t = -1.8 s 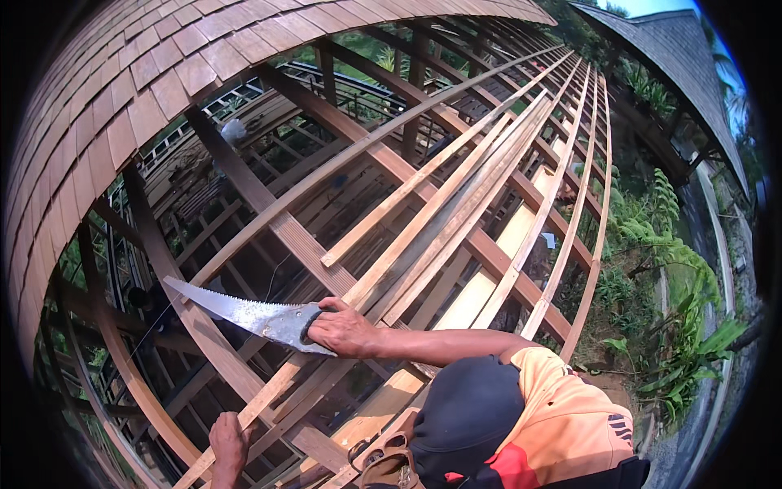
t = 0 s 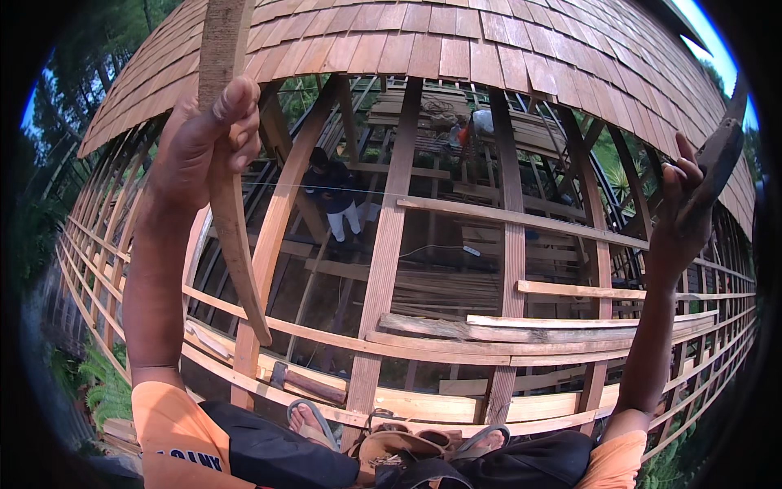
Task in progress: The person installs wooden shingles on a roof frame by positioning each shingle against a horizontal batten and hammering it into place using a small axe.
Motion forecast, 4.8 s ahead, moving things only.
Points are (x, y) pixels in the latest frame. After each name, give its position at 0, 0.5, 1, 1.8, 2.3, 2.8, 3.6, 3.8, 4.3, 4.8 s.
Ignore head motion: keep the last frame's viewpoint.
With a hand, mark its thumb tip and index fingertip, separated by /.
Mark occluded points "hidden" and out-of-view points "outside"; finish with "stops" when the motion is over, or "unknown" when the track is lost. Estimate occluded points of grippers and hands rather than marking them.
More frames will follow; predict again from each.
long pale wooden batten: (221, 153) (374, 191) (397, 230) (311, 226) (263, 216) (272, 211) (283, 221) (286, 221) (282, 218) (268, 217)
hand saw with dark handle: (723, 147) (555, 183) (529, 103) (502, 225) (421, 180) (403, 172) (544, 200) (574, 196) (587, 217) (605, 198)
left hand: (239, 81)/(248, 115) (218, 55)/(213, 80) (249, 148)/(254, 149) (315, 214)/(320, 219) (272, 202)/(276, 207) (264, 195)/(268, 199) (269, 204)/(270, 224) (270, 204)/(272, 225) (274, 210)/(270, 227) (269, 211)/(264, 225)
right hand: (669, 173)/(678, 164) (498, 317)/(530, 285) (508, 197)/(513, 195) (516, 287)/(513, 278) (451, 246)/(444, 238) (425, 237)/(419, 232) (530, 257)/(530, 239) (549, 266)/(557, 266) (565, 280)/(567, 280) (549, 282)/(564, 277)

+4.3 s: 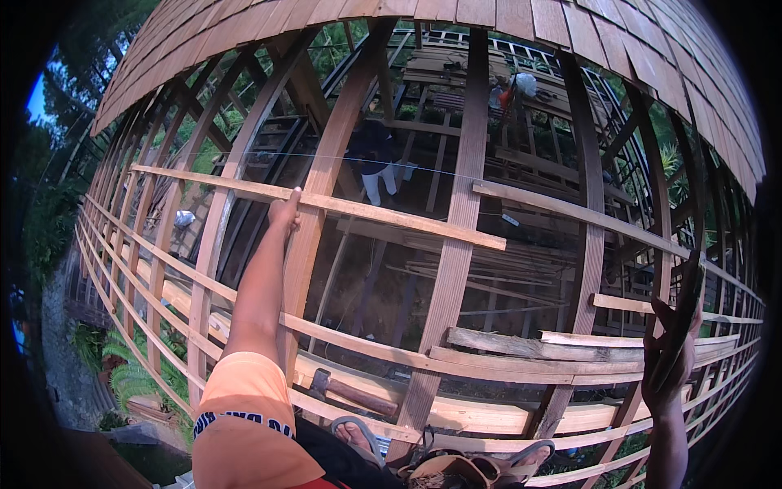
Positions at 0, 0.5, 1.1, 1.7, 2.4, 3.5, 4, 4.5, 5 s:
long pale wooden batten: (308, 198) (291, 196) (303, 188) (297, 183) (302, 173) (324, 173) (288, 167) (249, 165) (296, 167)
hand saw with dark handle: (694, 269) (712, 250) (665, 291) (641, 268) (630, 278) (607, 249) (657, 297) (653, 310) (648, 325)
left hand: (297, 188)/(293, 208) (291, 188)/(285, 203) (323, 186)/(312, 198) (326, 181)/(309, 193) (332, 172)/(313, 181) (321, 171)/(313, 179) (346, 167)/(310, 165) (384, 184)/(368, 154) (459, 215)/(458, 202)
right hand: (657, 332)/(663, 338) (640, 329)/(655, 327) (641, 328)/(642, 325) (609, 327)/(615, 313) (599, 326)/(601, 327) (583, 363)/(598, 351) (641, 356)/(642, 343) (640, 397)/(645, 372) (632, 439)/(627, 420)

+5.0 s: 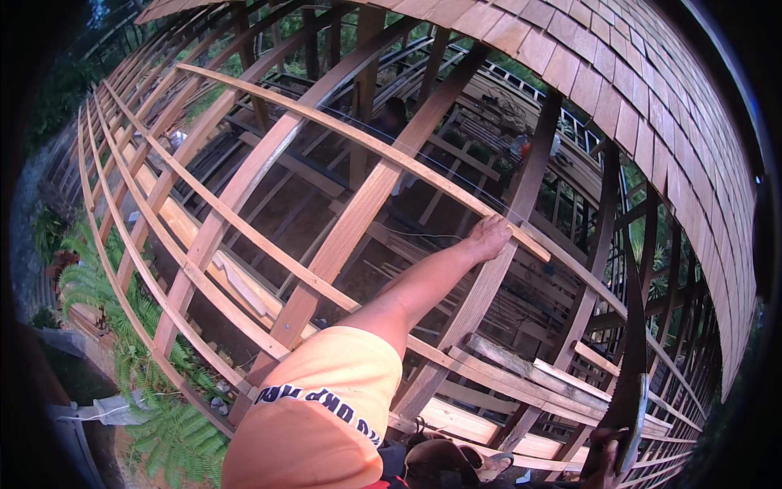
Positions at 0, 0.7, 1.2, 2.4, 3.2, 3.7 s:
long pale wooden batten: (370, 143) (390, 157) (391, 156) (397, 165) (416, 230) (437, 243)
hand saw with dark handle: (634, 361) (629, 390) (632, 391) (641, 393) (607, 414) (596, 398)
left hand: (496, 245)/(500, 234) (503, 237)/(507, 228) (501, 236)/(506, 228) (505, 236)/(482, 225) (517, 305)/(495, 292) (521, 302)/(499, 288)
right hand: (615, 435)/(609, 426) (614, 447)/(604, 446) (619, 451)/(610, 444) (620, 467)/(608, 465) (609, 477)/(599, 466) (609, 460)/(606, 446)

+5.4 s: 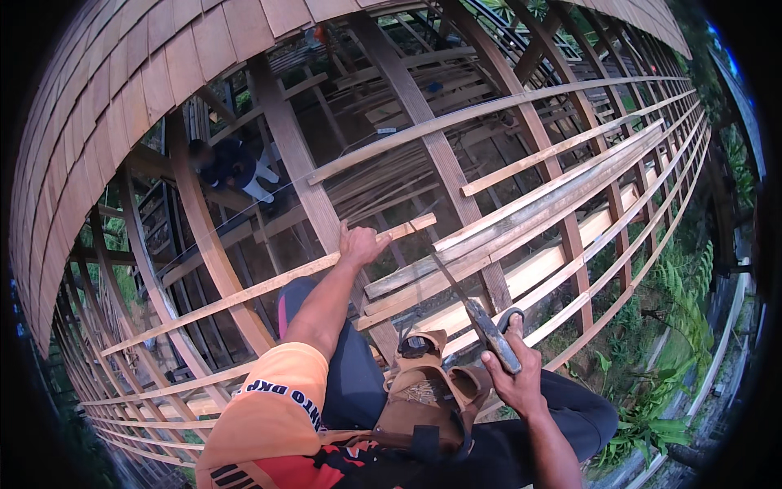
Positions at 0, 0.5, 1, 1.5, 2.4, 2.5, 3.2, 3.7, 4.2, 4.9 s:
hand saw with dark handle: (473, 311) (428, 301) (407, 282) (404, 250) (394, 241) (412, 278) (388, 222) (394, 231) (399, 229) (408, 259)
left hand: (390, 238)/(371, 245) (387, 237)/(369, 247) (384, 235)/(370, 252) (387, 235)/(374, 251) (388, 237)/(375, 252) (388, 239)/(374, 254) (374, 256)/(358, 241) (368, 266)/(359, 257) (369, 265)/(361, 255) (363, 268)/(354, 259)
right hand: (483, 356)/(494, 347) (440, 347)/(452, 344) (423, 337)/(439, 336) (415, 291)/(427, 295) (406, 284)/(420, 292) (419, 317)/(431, 323) (399, 258)/(408, 235) (407, 274)/(415, 246) (415, 274)/(422, 248) (425, 298)/(433, 269)

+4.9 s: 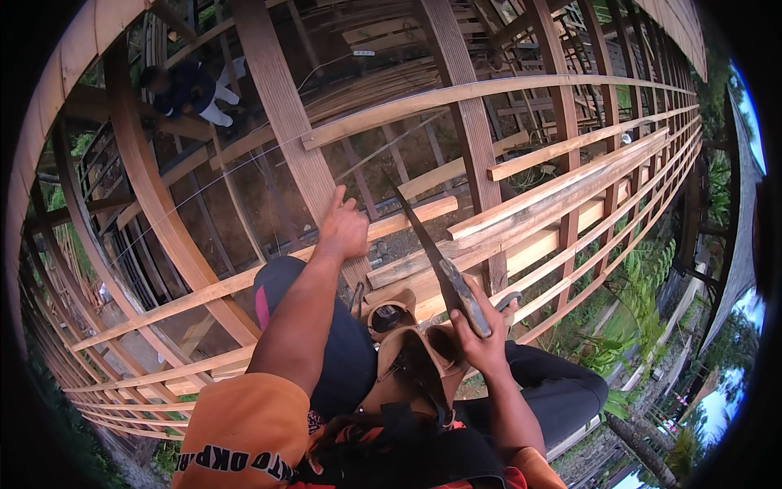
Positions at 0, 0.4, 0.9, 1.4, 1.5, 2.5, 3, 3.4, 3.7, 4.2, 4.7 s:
long pale wooden batten: (257, 275) (261, 268) (257, 269) (261, 267) (257, 269) (258, 271) (256, 269) (254, 274) (239, 276) (223, 273) (332, 201)
hand saw with dark handle: (440, 260) (420, 201) (421, 203) (426, 204) (424, 211) (422, 211) (427, 215) (461, 268) (501, 275) (610, 339) (558, 268)
left hand: (367, 243)/(354, 230) (373, 239)/(363, 226) (373, 240)/(364, 227) (379, 239)/(369, 227) (374, 245)/(364, 232) (374, 238)/(363, 225) (373, 240)/(361, 225) (368, 241)/(355, 225) (366, 239)/(353, 224) (361, 234)/(349, 218) (352, 231)/(341, 214)
right hand: (457, 311)/(467, 277) (435, 246)/(443, 216) (435, 245)/(441, 216) (441, 251)/(451, 223) (438, 249)/(446, 221) (439, 252)/(448, 224) (437, 248)/(445, 220) (471, 301)/(479, 268) (522, 331)/(534, 292) (584, 377)/(612, 356) (521, 274)/(531, 262)

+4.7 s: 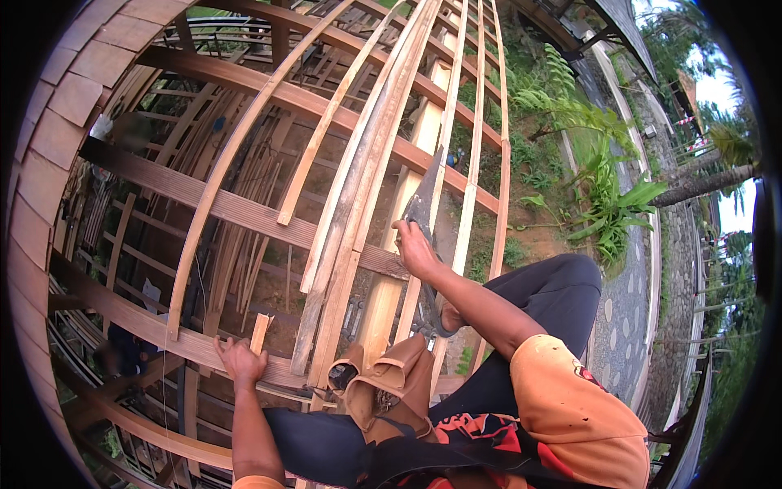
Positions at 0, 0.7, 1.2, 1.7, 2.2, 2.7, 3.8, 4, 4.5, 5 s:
long pale wooden batten: (259, 336) (239, 475) (252, 426) (238, 435) (227, 434) (225, 423) (237, 453) stops
hand saw with dark handle: (423, 205) (410, 217) (408, 243) stops
small axe with wooden handle: hidden hidden (333, 432) (333, 422) (334, 413) (335, 406) (298, 402) (301, 413) (299, 424) (298, 442)
left hand: (266, 351)/(251, 348) (265, 349)/(251, 345) (271, 346)/(258, 345) (279, 333)/(252, 325) (267, 356)/(227, 336) (255, 369)/(219, 351) (327, 472)/(321, 487) (340, 477)/outside outside unknown
right hand: (404, 244)/(400, 228) (386, 268)/(389, 245) (349, 415)/(342, 422) (364, 421)/(359, 420) (354, 400)/(345, 402) (347, 403)/(333, 397) (315, 409)/(308, 395) (318, 412)/(309, 400) (318, 414)/(308, 406) (313, 425)/(302, 422)

